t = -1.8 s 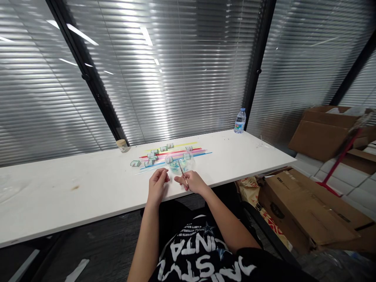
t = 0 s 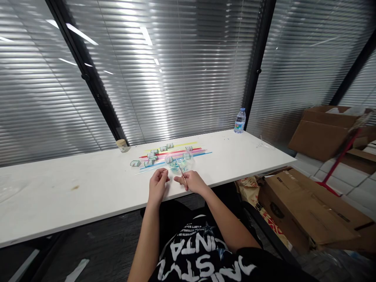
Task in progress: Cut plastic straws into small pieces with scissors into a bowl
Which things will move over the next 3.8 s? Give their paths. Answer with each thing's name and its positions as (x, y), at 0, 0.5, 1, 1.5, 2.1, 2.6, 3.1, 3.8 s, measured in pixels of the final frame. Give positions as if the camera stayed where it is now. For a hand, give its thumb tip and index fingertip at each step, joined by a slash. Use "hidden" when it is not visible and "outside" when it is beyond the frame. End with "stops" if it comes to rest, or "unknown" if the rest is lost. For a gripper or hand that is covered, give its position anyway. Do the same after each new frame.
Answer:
left hand: (168, 171)/(168, 171) (168, 171)/(168, 171) (169, 168)/(169, 168) (169, 166)/(170, 165) (170, 168)/(171, 166) stops

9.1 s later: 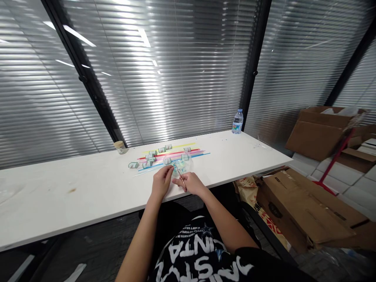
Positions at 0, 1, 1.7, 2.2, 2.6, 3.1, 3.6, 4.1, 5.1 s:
small metal scissors: (180, 176) (180, 176) (183, 175) (183, 174) (186, 174) (188, 171) (188, 171) (211, 148) (212, 146)
clear plastic bowl: (178, 165) (178, 165) (178, 165) (178, 165) (178, 165) (178, 166) (179, 170) stops
left hand: (173, 169)/(174, 168) (173, 169)/(174, 167) (166, 171)/(167, 173) (162, 171)/(164, 175) (166, 166)/(167, 168) (176, 159)/(179, 160) (179, 172)/(186, 167) (180, 176)/(186, 174) (179, 157)/(179, 154)
right hand: (172, 181)/(183, 188) (172, 180)/(184, 187) (175, 176)/(181, 186) (175, 176)/(181, 184) (179, 174)/(182, 183) (181, 172)/(183, 181) (182, 170)/(183, 180) (204, 147)/(204, 153) (205, 146)/(205, 149)

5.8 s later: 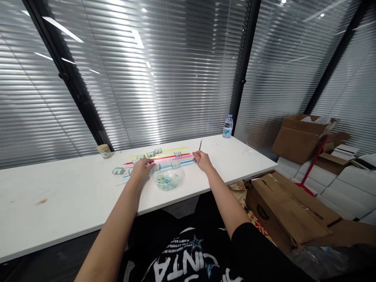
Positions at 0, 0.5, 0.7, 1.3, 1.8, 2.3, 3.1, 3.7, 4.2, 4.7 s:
left hand: (156, 163)/(154, 164) (159, 167)/(158, 167) (156, 166)/(157, 165) (159, 167)/(158, 168) (158, 166)/(157, 169) (156, 168)/(158, 165) (158, 169)/(160, 165) (158, 167)/(159, 167) (157, 167)/(159, 170) (159, 165)/(158, 167)

